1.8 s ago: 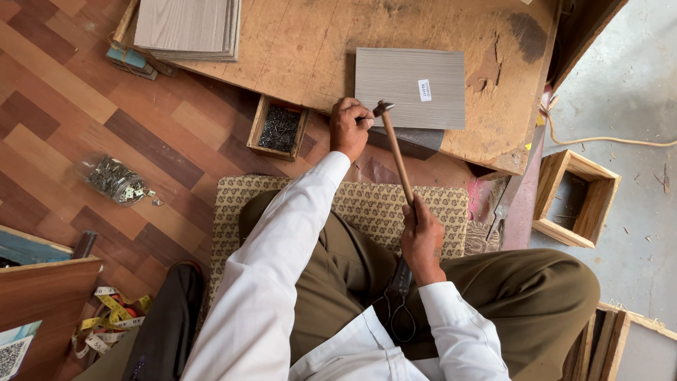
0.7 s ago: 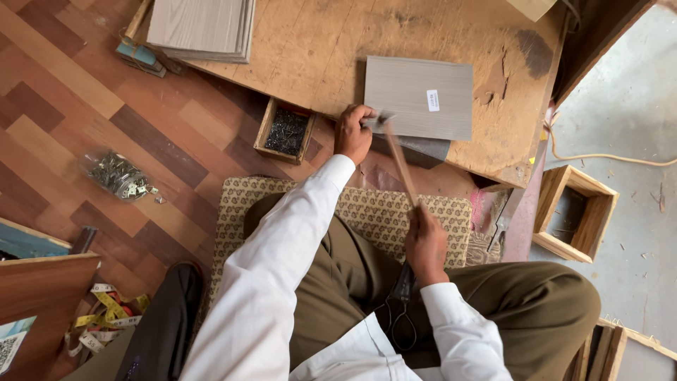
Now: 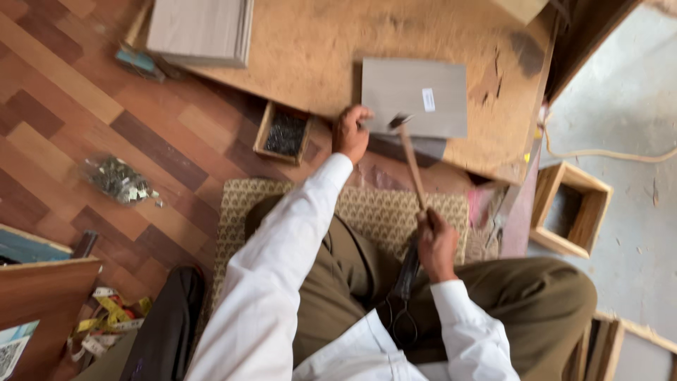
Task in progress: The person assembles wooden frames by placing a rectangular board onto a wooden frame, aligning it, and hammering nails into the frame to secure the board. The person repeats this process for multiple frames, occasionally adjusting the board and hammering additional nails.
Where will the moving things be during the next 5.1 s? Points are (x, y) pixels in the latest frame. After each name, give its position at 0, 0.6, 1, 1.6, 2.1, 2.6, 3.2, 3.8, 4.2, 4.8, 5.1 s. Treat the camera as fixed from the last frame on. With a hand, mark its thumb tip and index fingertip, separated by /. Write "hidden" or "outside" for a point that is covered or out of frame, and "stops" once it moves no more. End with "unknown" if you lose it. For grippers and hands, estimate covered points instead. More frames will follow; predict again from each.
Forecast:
wooden-handled hammer: (413, 169) (463, 181) (470, 184) (472, 178) (468, 196) (469, 187) stops
wooden frame with grey labelled backing board: (414, 98) (407, 111) (382, 92) (388, 97) (388, 97) (388, 97) (388, 97) (389, 102) (395, 107) stops
small metal hanger hook: hidden hidden hidden hidden hidden hidden (381, 182) (400, 157) stops
left hand: (361, 125)/(369, 112) (368, 116)/(364, 120) (374, 123)/(376, 125) (331, 156)/(326, 144) (160, 211)/(164, 194) (157, 207)/(151, 202) (372, 176)/(374, 169) (382, 150)/(382, 146) (390, 155)/(392, 155) (393, 159)/(396, 161) (394, 160)/(396, 163)
right hand: (421, 209)/(427, 205) (454, 206)/(442, 205) (455, 206)/(448, 206) (444, 202)/(445, 194) (414, 209)/(416, 206) (409, 214)/(412, 207) (382, 191)/(384, 182) (407, 157)/(402, 159) (406, 158)/(402, 159) (410, 161)/(405, 163) (411, 160)/(406, 163)

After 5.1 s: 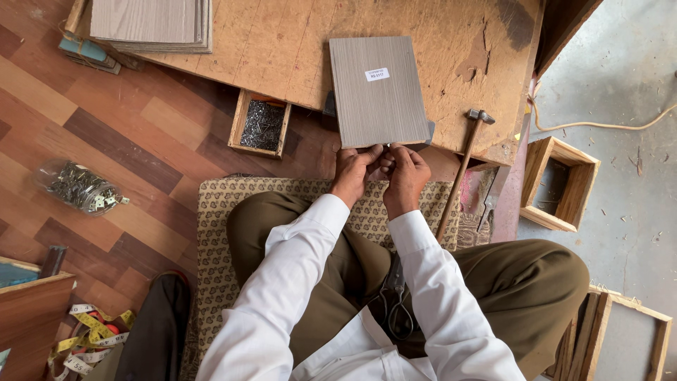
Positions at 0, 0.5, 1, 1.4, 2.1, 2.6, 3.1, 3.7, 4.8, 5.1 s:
wooden-handled hammer: (463, 168) (463, 168) (463, 168) (463, 168) (463, 168) (460, 165) (449, 162) (456, 164) stops
wooden frame with grey labelled backing board: (378, 92) (377, 93) (378, 92) (378, 93) (378, 90) (377, 65) (377, 65) (377, 65) (381, 68) (384, 70)
small metal hanger hook: (387, 146) (386, 149) (385, 150) (385, 150) (385, 146) (381, 121) (381, 121) (381, 121) (383, 124) (386, 127)
left hand: (378, 145)/(381, 148) (378, 149)/(381, 148) (378, 149)/(379, 148) (379, 150)/(380, 149) (375, 145)/(375, 143) (361, 132)/(357, 133) (264, 133)/(268, 131) (270, 94)/(273, 88) (351, 103)/(357, 101) (365, 118)/(372, 104)
right hand: (396, 144)/(392, 147) (395, 151)/(389, 153) (396, 151)/(386, 152) (392, 149)/(385, 150) (399, 152)/(392, 153) (432, 208)/(450, 192) (423, 198)/(431, 188) (417, 169)/(425, 158) (387, 126)/(387, 127) (391, 127)/(390, 127)

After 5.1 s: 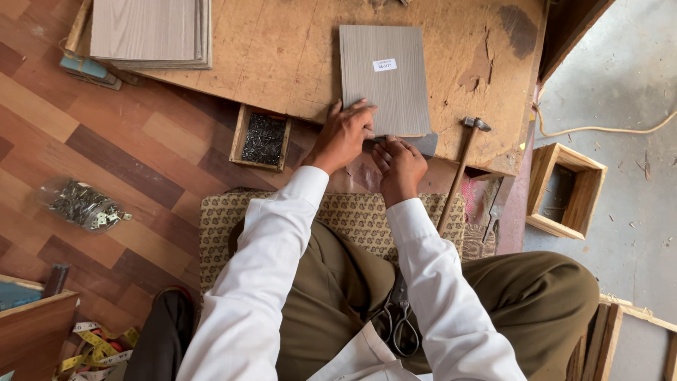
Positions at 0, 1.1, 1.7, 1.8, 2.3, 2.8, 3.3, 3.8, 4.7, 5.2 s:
wooden-handled hammer: (459, 174) (459, 174) (459, 174) (459, 174) (456, 175) (453, 173) (456, 175) (449, 170) (442, 156) (412, 171)
left hand: (365, 128)/(373, 114) (363, 128)/(373, 117) (362, 126)/(371, 119) (362, 123)/(370, 120) (326, 93)/(326, 90) (353, 120)/(360, 112) (374, 114)/(377, 116) (377, 118)/(377, 119) (370, 115)/(373, 111) (366, 114)/(368, 113)
right hand: (392, 137)/(391, 137) (393, 141)/(393, 140) (392, 138)/(393, 138) (392, 134)/(392, 135) (434, 213)/(449, 203) (431, 207)/(438, 200) (435, 209)/(438, 203) (435, 218)/(427, 215) (438, 216)/(444, 202) (425, 216)/(430, 203)

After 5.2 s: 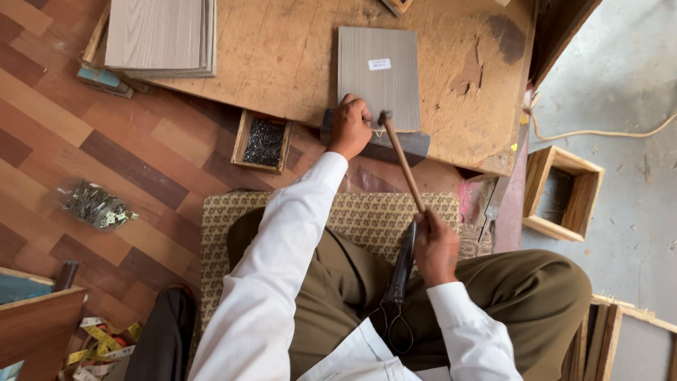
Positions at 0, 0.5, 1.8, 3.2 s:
wooden-handled hammer: (405, 173) (408, 174) (432, 225) (447, 173)
wooden frame with grey labelled backing board: (378, 79) (378, 79) (424, 108) (376, 77)
left hand: (363, 121)/(365, 119) (363, 116)/(367, 114) (347, 77)/(348, 75) (302, 117)/(303, 118)
right hand: (420, 217)/(425, 205) (423, 215)/(425, 210) (466, 170)/(448, 165) (426, 208)/(441, 201)

